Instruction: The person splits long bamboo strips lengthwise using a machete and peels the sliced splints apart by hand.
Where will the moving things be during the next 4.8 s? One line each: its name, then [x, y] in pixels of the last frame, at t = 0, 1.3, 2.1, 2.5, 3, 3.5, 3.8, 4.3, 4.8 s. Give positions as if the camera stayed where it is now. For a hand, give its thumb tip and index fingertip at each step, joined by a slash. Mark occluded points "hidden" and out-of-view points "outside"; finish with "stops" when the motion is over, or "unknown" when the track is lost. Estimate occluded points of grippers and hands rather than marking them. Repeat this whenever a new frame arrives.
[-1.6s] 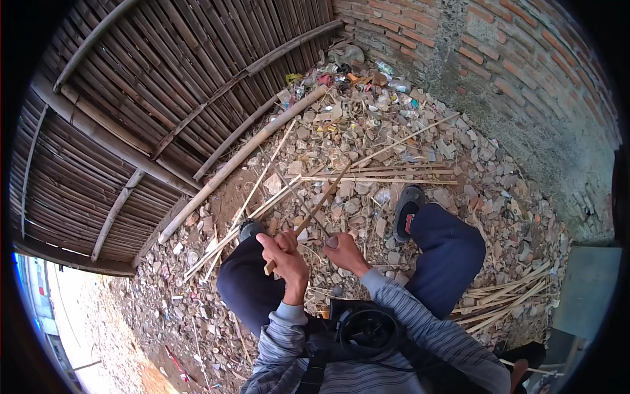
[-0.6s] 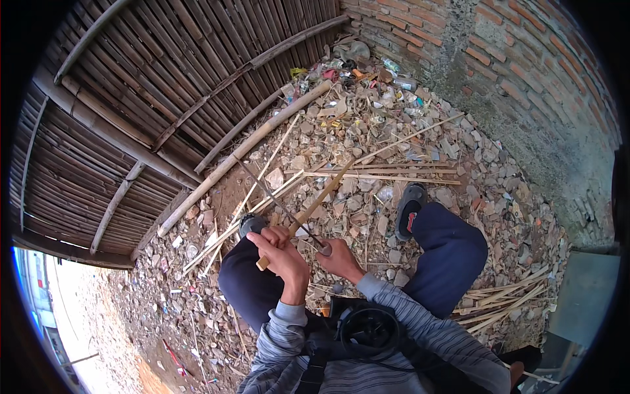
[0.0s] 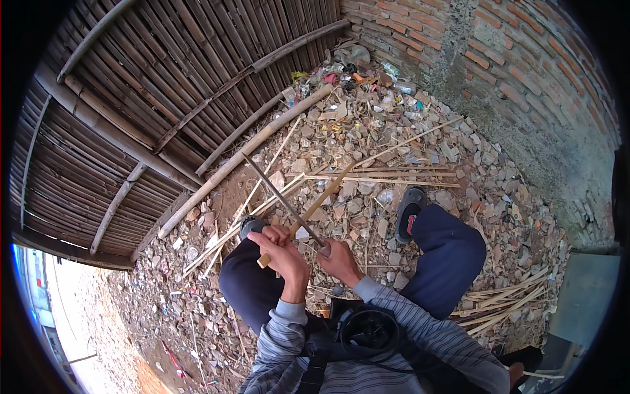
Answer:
machete: [285, 204] [282, 205] [291, 201] [301, 194] [297, 202] [304, 200] [288, 202] [298, 192] [319, 185]
long flat bamboo strip: [317, 204] [320, 209] [324, 210] [325, 211] [326, 210] [331, 207] [330, 210] [332, 210] [336, 209]
left hand: [247, 235]/[273, 246] [268, 227]/[279, 253] [289, 230]/[291, 257] [290, 228]/[292, 255] [288, 231]/[289, 257] [305, 234]/[300, 255] [313, 239]/[307, 257] [302, 232]/[301, 257] [304, 231]/[300, 256]
right hand: [320, 252]/[322, 244] [320, 255]/[324, 250] [330, 248]/[337, 245] [330, 241]/[336, 237] [329, 247]/[336, 243] [332, 245]/[339, 243] [324, 251]/[329, 247] [324, 246]/[331, 247] [331, 238]/[337, 240]

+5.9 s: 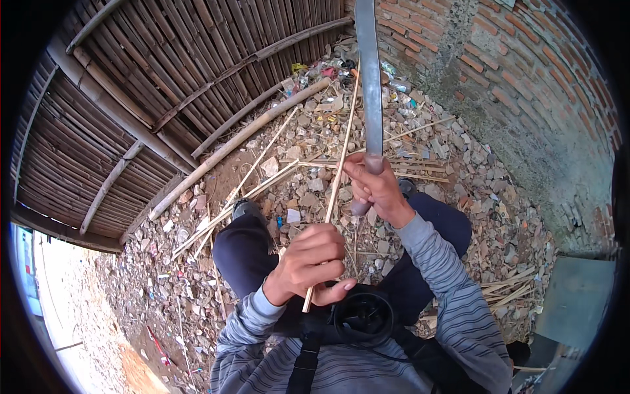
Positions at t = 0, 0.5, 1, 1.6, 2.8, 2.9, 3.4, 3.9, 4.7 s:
machete: [372, 98] [349, 83] [361, 62] [286, 126] [277, 141] [280, 141] [279, 138] [279, 138] [300, 109]
long flat bamboo strip: [340, 172] [334, 136] [363, 89] [328, 81] [345, 83] [343, 84] [344, 84] [344, 84] [356, 88]
left hand: [357, 275]/[333, 271] [345, 232]/[362, 220] [321, 133]/[329, 141] [344, 156]/[329, 163] [331, 168]/[322, 169] [327, 169]/[321, 167] [331, 166]/[324, 169] [328, 168]/[323, 167] [337, 169]/[330, 172]
right hand: [347, 167]/[345, 165] [336, 131]/[332, 128] [351, 112]/[356, 116] [353, 143]/[353, 129] [333, 161]/[343, 148] [333, 157]/[344, 146] [333, 158]/[346, 151] [331, 158]/[346, 149] [344, 136]/[359, 138]

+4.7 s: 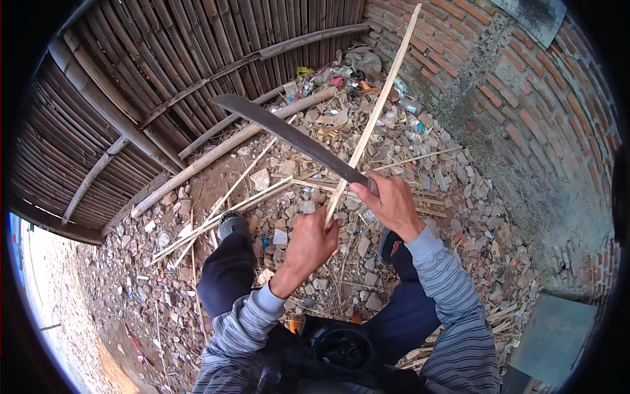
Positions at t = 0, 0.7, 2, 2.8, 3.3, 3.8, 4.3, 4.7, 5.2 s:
machete: [300, 142] [267, 181] [279, 155] [277, 164] [267, 177] [266, 171] [266, 185] [303, 140] [276, 157]
long flat bamboo strip: [372, 123] [361, 111] [358, 109] [375, 106] [371, 104] [367, 103] [361, 102] [369, 110] [370, 100]
right hand: [350, 186]/[366, 184] [329, 219]/[346, 205] [342, 193]/[356, 186] [339, 201]/[354, 188] [331, 213]/[351, 199] [329, 211]/[348, 198] [335, 209]/[353, 199] [357, 182]/[369, 182] [340, 199]/[354, 187]

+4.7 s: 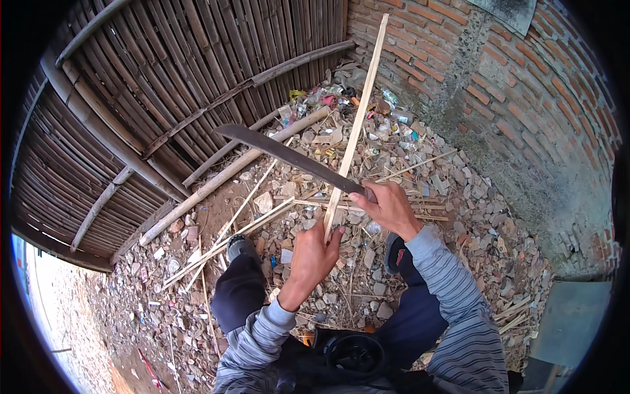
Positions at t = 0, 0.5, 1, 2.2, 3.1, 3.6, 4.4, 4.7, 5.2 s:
machete: [299, 161] [276, 178] [276, 187] [323, 121] [282, 194] [281, 189] [280, 185] [302, 155] [312, 140]
long flat bamboo strip: [357, 126] [356, 117] [364, 119] [382, 115] [375, 112] [376, 115] [379, 115] [374, 114] [380, 116]
left hand: [341, 230]/[330, 229] [342, 227]/[330, 226] [341, 232]/[334, 229] [347, 228]/[336, 225] [337, 217]/[329, 217] [340, 215]/[332, 216] [334, 218]/[323, 218] [333, 218]/[322, 222] [334, 220]/[323, 225]
right hand: [352, 194]/[364, 194] [338, 212]/[351, 200] [342, 210]/[354, 197] [349, 197]/[357, 193] [350, 211]/[358, 201] [354, 206]/[357, 203] [357, 201]/[360, 200] [363, 194]/[364, 192] [368, 188]/[369, 184]

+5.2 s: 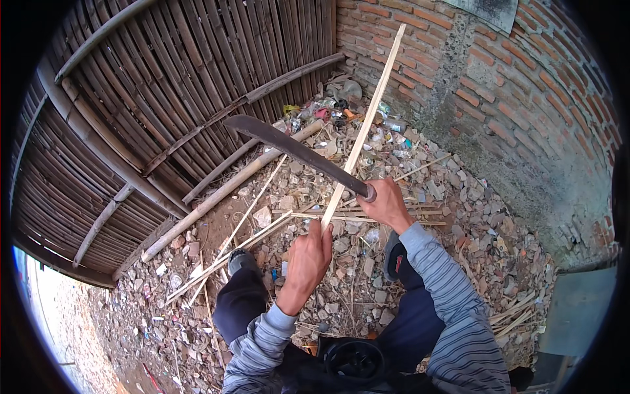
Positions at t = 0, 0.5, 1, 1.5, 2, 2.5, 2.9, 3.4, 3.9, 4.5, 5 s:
machete: [303, 155] [321, 133] [279, 196] [293, 172] [285, 179] [277, 190] [276, 200] [297, 159] [281, 180] [294, 168] [303, 154]
long flat bamboo strip: [366, 127] [368, 128] [363, 128] [359, 130] [359, 128] [355, 127] [349, 130] [355, 138] [352, 130] [353, 136] [357, 133]
right hand: [359, 197]/[360, 194] [372, 186]/[374, 185] [351, 210]/[353, 208] [354, 206]/[357, 205] [351, 208]/[354, 206] [346, 213]/[347, 211] [345, 214]/[347, 214] [353, 204]/[357, 204] [347, 213]/[350, 212] [352, 206]/[356, 206] [356, 201]/[361, 200]

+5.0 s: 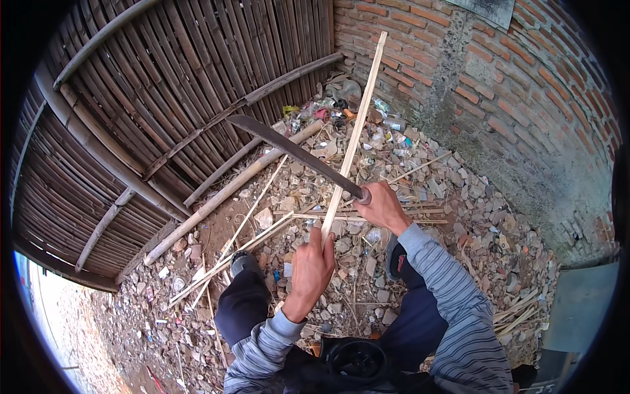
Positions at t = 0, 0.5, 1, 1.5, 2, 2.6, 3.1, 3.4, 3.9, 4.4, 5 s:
machete: [302, 156] [287, 175] [284, 181] [293, 167] [308, 148] [305, 152] [313, 142] [284, 192] [342, 117] [356, 123] [291, 188]
long flat bamboo strip: [356, 134] [356, 131] [353, 131] [354, 132] [361, 138] [364, 138] [369, 142] [367, 137] [372, 155] [385, 133] [357, 135]
left hand: [330, 237]/[320, 240] [331, 235]/[321, 239] [329, 235]/[320, 239] [330, 236]/[322, 236] [334, 241]/[325, 238] [333, 245]/[323, 250] [330, 258]/[320, 261] [328, 261]/[319, 265] [331, 276]/[321, 280] [349, 249]/[324, 228] [329, 232]/[321, 228]
right hand: [356, 202]/[361, 201] [352, 207]/[356, 206] [351, 209]/[352, 207] [354, 205]/[356, 204] [361, 195]/[364, 194] [364, 194]/[367, 191] [368, 189]/[371, 188] [360, 204]/[361, 203] [370, 188]/[371, 189] [352, 199]/[357, 209] [347, 217]/[354, 212]

